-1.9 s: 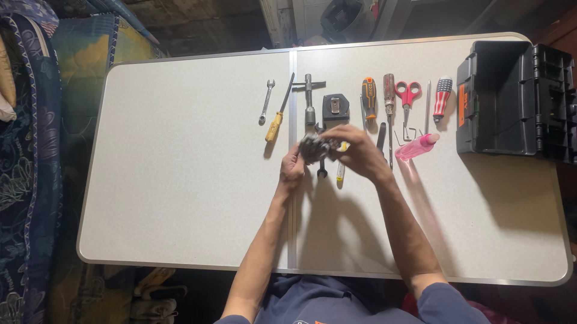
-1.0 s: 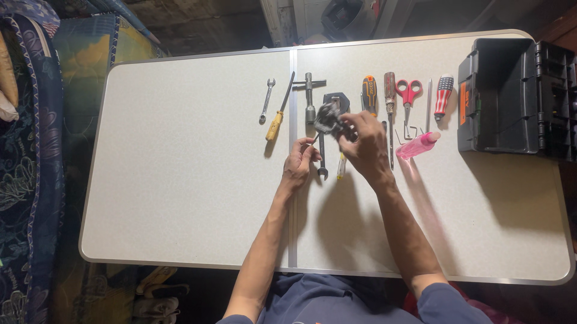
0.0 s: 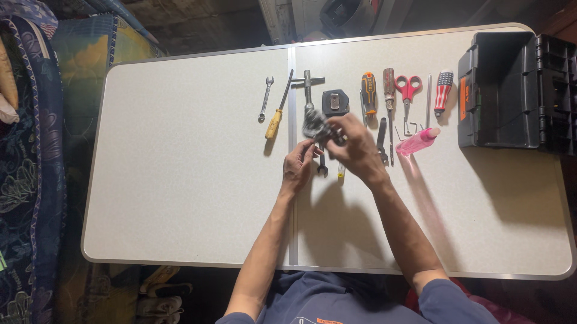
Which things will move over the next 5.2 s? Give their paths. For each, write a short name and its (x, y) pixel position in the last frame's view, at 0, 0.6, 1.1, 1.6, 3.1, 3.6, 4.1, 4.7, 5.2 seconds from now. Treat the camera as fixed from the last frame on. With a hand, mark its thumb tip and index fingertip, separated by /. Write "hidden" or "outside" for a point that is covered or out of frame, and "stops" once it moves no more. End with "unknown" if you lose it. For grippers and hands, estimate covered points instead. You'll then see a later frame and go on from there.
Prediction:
crumpled grey cleaning rag: (317, 127) (315, 133) (328, 125) (327, 123) (318, 132) (311, 136) (316, 134) (336, 109) (324, 122)
left hand: (312, 147)/(315, 140) (311, 150)/(315, 143) (313, 150)/(316, 141) (309, 150)/(311, 142) (315, 146)/(303, 123) (315, 145)/(309, 126) (308, 147)/(301, 123) stops
right hand: (326, 142)/(329, 127) (322, 145)/(326, 130) (330, 139)/(341, 126) (331, 134)/(342, 123) (331, 144)/(329, 127) (325, 147)/(323, 130) (329, 143)/(327, 128) (346, 125)/(349, 110) (337, 135)/(336, 120)

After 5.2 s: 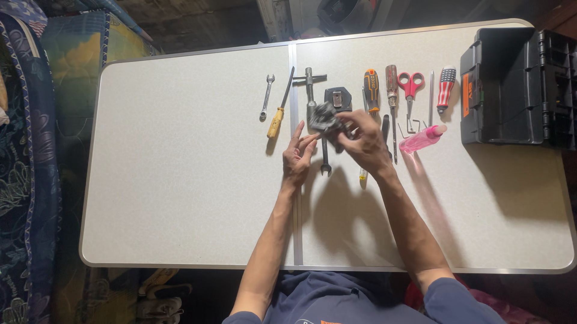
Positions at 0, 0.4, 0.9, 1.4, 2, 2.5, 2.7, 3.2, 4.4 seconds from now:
crumpled grey cleaning rag: (325, 120) (336, 112) (331, 115) (324, 123) (326, 119) (324, 120) (332, 112) (337, 112) (327, 124)
right hand: (339, 134)/(338, 118) (350, 128)/(349, 110) (343, 130)/(344, 113) (337, 138)/(337, 121) (339, 131)/(338, 115) (337, 131)/(337, 115) (344, 127)/(345, 110) (349, 129)/(350, 110) (336, 138)/(342, 125)

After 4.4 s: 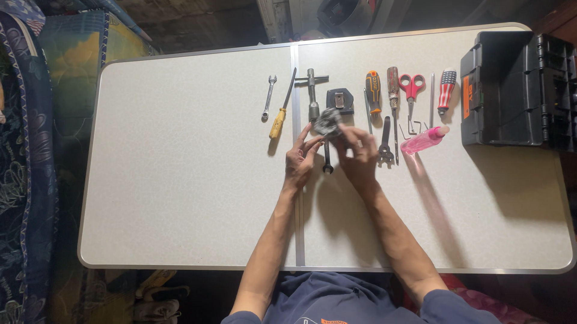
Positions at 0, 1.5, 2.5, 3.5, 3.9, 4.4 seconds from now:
crumpled grey cleaning rag: (328, 124) (351, 108) (328, 129) (329, 136) stops
right hand: (338, 139)/(343, 126) (363, 126)/(366, 109) (345, 145)/(344, 127) (338, 145)/(338, 127) (341, 145)/(340, 128) (332, 144)/(338, 129)

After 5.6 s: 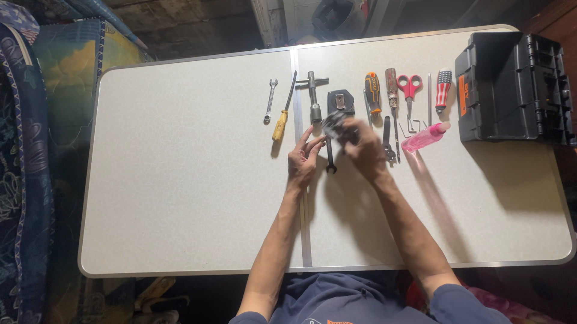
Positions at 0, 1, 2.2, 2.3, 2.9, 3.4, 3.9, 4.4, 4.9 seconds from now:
crumpled grey cleaning rag: (338, 127) (342, 119) (330, 133) (320, 140) (338, 119) (345, 120) (353, 117) (326, 138) (330, 135)
left hand: (318, 146)/(310, 126) (316, 148)/(322, 135) (310, 140)/(318, 134) (315, 143)/(324, 140) (314, 140)/(322, 135) (309, 140)/(319, 135) (321, 146)/(327, 137) (316, 145)/(319, 134) (318, 146)/(322, 137)
right hand: (343, 138)/(344, 124) (352, 131)/(355, 118) (340, 142)/(342, 130) (331, 149)/(332, 135) (345, 128)/(348, 115) (344, 129)/(354, 110) (359, 120)/(362, 107) (331, 147)/(333, 129) (335, 145)/(337, 124)

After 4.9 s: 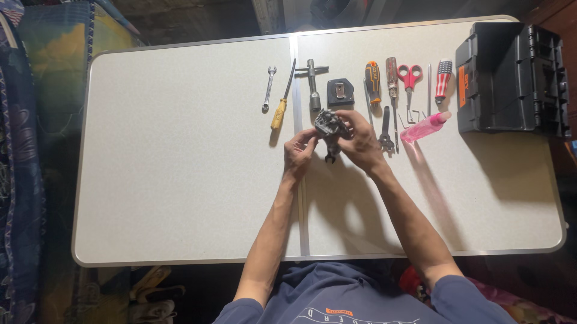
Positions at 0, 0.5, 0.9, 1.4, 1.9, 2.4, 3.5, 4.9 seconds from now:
crumpled grey cleaning rag: (328, 125) (328, 126) (338, 117) (330, 124) (332, 123) (326, 132) (330, 128) (337, 117)
left hand: (316, 137)/(320, 127) (318, 137)/(319, 129) (318, 139)/(320, 130) (318, 137)/(307, 115) (319, 137)/(307, 114) (320, 141)/(309, 114) (316, 137)/(304, 113) (324, 140)/(326, 133)
right hand: (334, 135)/(336, 114) (336, 137)/(337, 114) (350, 130)/(346, 106) (338, 137)/(337, 113) (342, 136)/(338, 111) (335, 145)/(332, 119) (334, 137)/(335, 114) (343, 133)/(343, 109)

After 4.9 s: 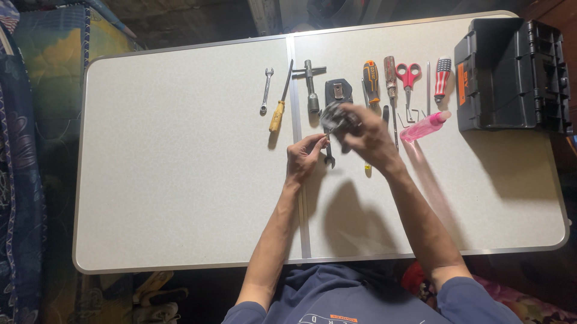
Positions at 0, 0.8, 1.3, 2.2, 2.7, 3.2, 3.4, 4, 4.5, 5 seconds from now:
left hand: (323, 141)/(325, 133) (319, 141)/(321, 132) (318, 141)/(321, 130) (318, 141)/(320, 127) (319, 142)/(319, 129) (318, 142)/(320, 128) (318, 142)/(321, 129) (318, 142)/(321, 127) (319, 141)/(321, 128) (312, 140)/(317, 123)
right hand: (343, 133)/(341, 109) (348, 121)/(351, 99) (341, 130)/(344, 103) (340, 130)/(345, 105) (341, 134)/(339, 119) (343, 131)/(342, 111) (350, 122)/(353, 107) (339, 132)/(337, 114) (345, 125)/(344, 105) (340, 129)/(341, 109)

